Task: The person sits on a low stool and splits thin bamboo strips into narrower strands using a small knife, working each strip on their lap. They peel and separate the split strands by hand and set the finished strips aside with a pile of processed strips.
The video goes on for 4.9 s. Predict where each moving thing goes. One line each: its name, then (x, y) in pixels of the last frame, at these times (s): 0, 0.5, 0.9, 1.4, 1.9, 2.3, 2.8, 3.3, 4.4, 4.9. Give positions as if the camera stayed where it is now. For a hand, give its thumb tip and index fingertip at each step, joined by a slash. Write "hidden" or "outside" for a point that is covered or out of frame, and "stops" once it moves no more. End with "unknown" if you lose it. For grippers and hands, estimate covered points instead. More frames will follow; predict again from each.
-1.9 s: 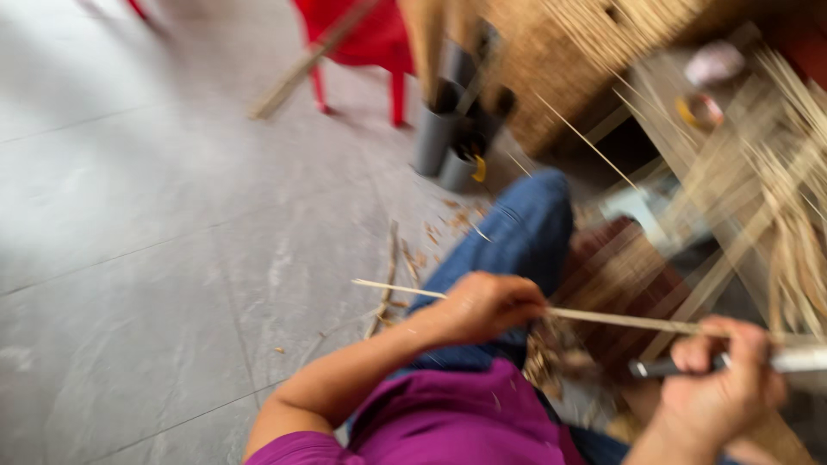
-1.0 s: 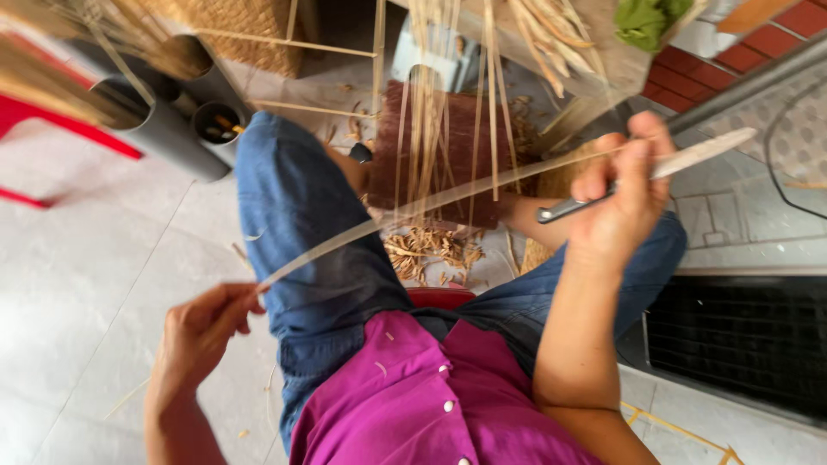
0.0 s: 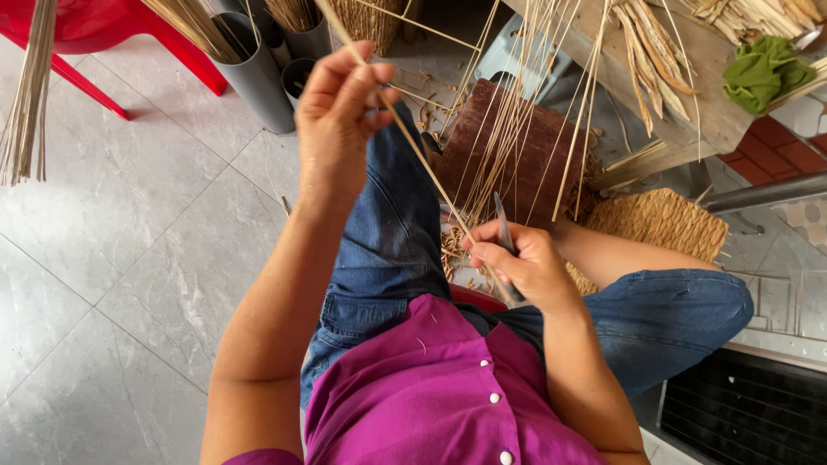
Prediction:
small black-handled knife: (507, 245) (606, 236) (550, 247) (537, 262) (513, 275) (517, 275) (520, 272) (498, 272) (485, 267) (478, 277)
thin bamboo strip with split end: (411, 142) (324, 169) (349, 233) (393, 262) (381, 266) (386, 264) (389, 263) (393, 257) (423, 243) (415, 213)
left hand: (361, 70)/(366, 50) (315, 171)/(327, 184) (477, 249)/(483, 224) (487, 245)/(504, 210) (486, 254)/(502, 215) (483, 248)/(492, 227) (476, 242)/(477, 227) (470, 239)/(466, 219) (465, 231)/(468, 217) (515, 183)/(508, 172)
right hand: (482, 250)/(471, 246) (572, 231)/(578, 224) (512, 238)/(523, 234) (555, 258)/(538, 196) (534, 269)/(517, 214) (539, 268)/(518, 214) (545, 258)/(520, 205) (520, 256)/(496, 206) (500, 242)/(469, 207) (485, 225)/(454, 207)

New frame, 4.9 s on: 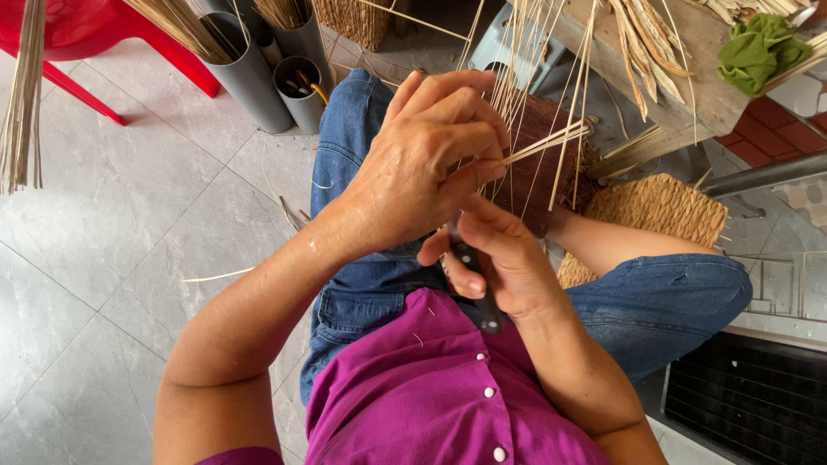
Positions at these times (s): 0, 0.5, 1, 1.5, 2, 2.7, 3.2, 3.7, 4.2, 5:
small black-handled knife: (468, 269) (405, 284) (501, 209) (555, 208) (607, 235) (703, 237) (645, 224) (569, 178) (571, 176) hidden
thin bamboo strip with split end: (401, 207) (432, 165) (444, 169) (470, 191) (423, 258) (448, 101) (515, 43) (529, 45) hidden hidden
long flat bamboo strip: (572, 106) (572, 106) (572, 106) (572, 106) (572, 106) (572, 106) (572, 106) (584, 87) (586, 88) (497, 39)
left hand: (499, 173)/(492, 162) outside (539, 55)/(542, 66) (544, 147)/(546, 138) (569, 225)/(568, 218) (404, 164)/(411, 163) (504, 89)/(503, 93) (517, 106)/(514, 92) (521, 139)/(526, 137) (528, 60)/(537, 35)
right hand: (472, 216)/(442, 199) (389, 262)/(361, 244) (485, 202)/(470, 175) (537, 195)/(531, 201) (596, 219)/(585, 217) (726, 213)/(722, 202) (647, 200)/(643, 193) (556, 171)/(556, 167) (555, 157)/(552, 159) (481, 242)/(478, 243)

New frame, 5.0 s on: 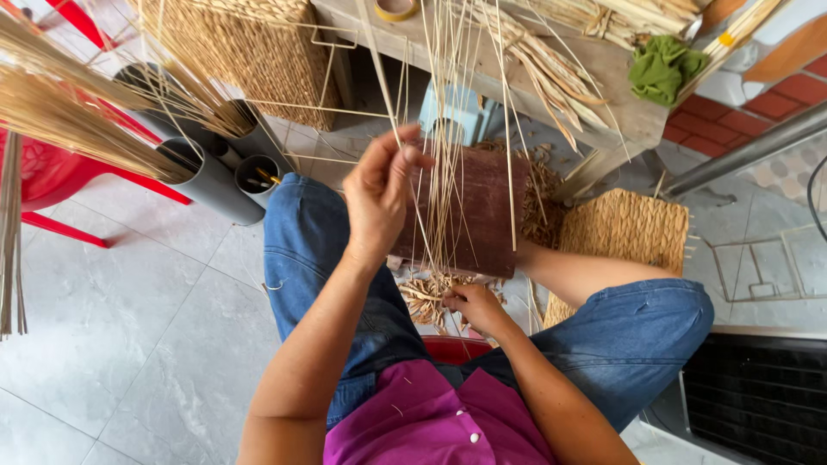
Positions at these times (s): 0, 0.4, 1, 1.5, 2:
small black-handled knife: hidden hidden (473, 309) (477, 314) (537, 335)
long flat bamboo strip: (394, 129) (304, 152) (364, 198) (438, 254) (461, 282)
left hand: (411, 152)/(415, 128) (168, 60)/(171, 19) unknown
right hand: (444, 299)/(442, 300) (425, 314)/(424, 319) (449, 291)/(441, 288) (490, 285)/(453, 283) (561, 347)/(539, 275)

